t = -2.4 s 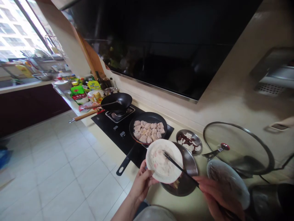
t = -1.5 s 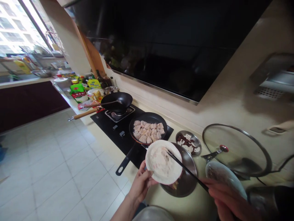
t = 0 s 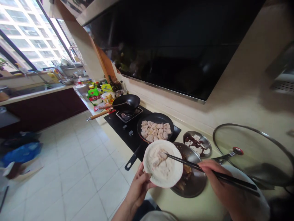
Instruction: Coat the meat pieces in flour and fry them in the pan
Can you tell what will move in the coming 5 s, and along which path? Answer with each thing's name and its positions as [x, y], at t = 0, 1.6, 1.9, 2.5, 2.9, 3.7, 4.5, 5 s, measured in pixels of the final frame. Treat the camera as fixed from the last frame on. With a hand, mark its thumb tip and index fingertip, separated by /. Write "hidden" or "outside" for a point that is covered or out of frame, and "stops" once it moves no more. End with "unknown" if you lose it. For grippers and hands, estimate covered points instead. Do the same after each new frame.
white bowl of flour: [163, 163] hidden hidden hidden [126, 138] [135, 152] [139, 169] [140, 163]
pair of black chopsticks: [209, 172] [175, 120] [178, 125] [167, 120] [173, 125] [205, 190] [208, 185] [196, 186]
small meat piece: [159, 158] [159, 116] [160, 118] [161, 120] [164, 122] stops
right hand: [205, 166]/[200, 168] [172, 116]/[172, 119] [174, 120]/[174, 123] [163, 117]/[164, 121] [166, 119]/[166, 123] [210, 188]/[207, 190] [207, 180]/[204, 182] [191, 180]/[188, 182]

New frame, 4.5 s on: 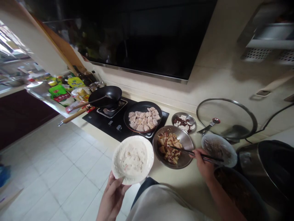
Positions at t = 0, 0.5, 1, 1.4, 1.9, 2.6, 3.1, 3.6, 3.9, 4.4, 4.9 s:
white bowl of flour: [133, 160] [133, 154] [140, 153] [144, 152] [157, 148] [154, 147] [161, 139] [161, 141] [160, 142] [158, 141] [158, 144]
pair of black chopsticks: [196, 153] [187, 157] [195, 149] [199, 149] [203, 148] [198, 153] [195, 155] [196, 153] [197, 152] [198, 151] [199, 144]
flat meat slice: hidden [165, 147] [165, 140] [172, 141] [162, 141] [154, 142] [161, 136] [160, 136] [159, 137] stops
left hand: [125, 176]/[120, 164] [126, 169]/[121, 158] [133, 166]/[128, 157] [138, 163]/[133, 154] [149, 156]/[146, 149] [148, 151]/[145, 143] [153, 147]/[150, 139] [152, 150]/[149, 141] [152, 151]/[149, 142] [150, 150]/[146, 142] [150, 152]/[147, 143]
right hand: [195, 149]/[192, 152] [183, 154]/[180, 156] [199, 143]/[196, 147] [200, 143]/[198, 148] [206, 143]/[200, 147] [203, 149]/[198, 150] [201, 160]/[197, 158] unknown

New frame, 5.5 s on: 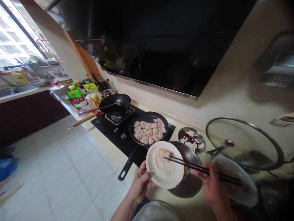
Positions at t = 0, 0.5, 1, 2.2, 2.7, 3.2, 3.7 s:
white bowl of flour: [165, 165] [166, 165] [159, 157] [157, 158] [156, 159] [159, 159] [156, 160]
pair of black chopsticks: [204, 170] [201, 172] [213, 176] [193, 185] [208, 182] [199, 183] [189, 184]
flat meat slice: [164, 153] [164, 157] [159, 153] [159, 155] [160, 153] [157, 154] [155, 154]
left hand: [156, 174]/[153, 162] [156, 175]/[154, 162] [152, 169]/[147, 158] [149, 171]/[144, 161] [149, 171]/[144, 161] [151, 171]/[147, 161] [149, 171]/[144, 161]
right hand: [210, 164]/[204, 168] [209, 167]/[203, 169] [210, 170]/[209, 171] [197, 189]/[192, 186] [206, 178]/[200, 177] unknown

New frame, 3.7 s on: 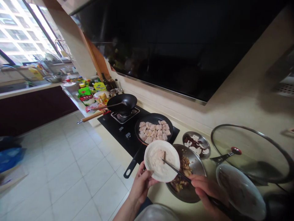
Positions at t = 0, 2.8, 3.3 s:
white bowl of flour: [162, 161] hidden [150, 179]
pair of black chopsticks: [198, 187] [181, 130] [215, 188]
flat meat slice: [160, 155] [155, 121] [155, 121]
right hand: [200, 185]/[192, 184] [180, 127]/[178, 129] [215, 182]/[212, 184]

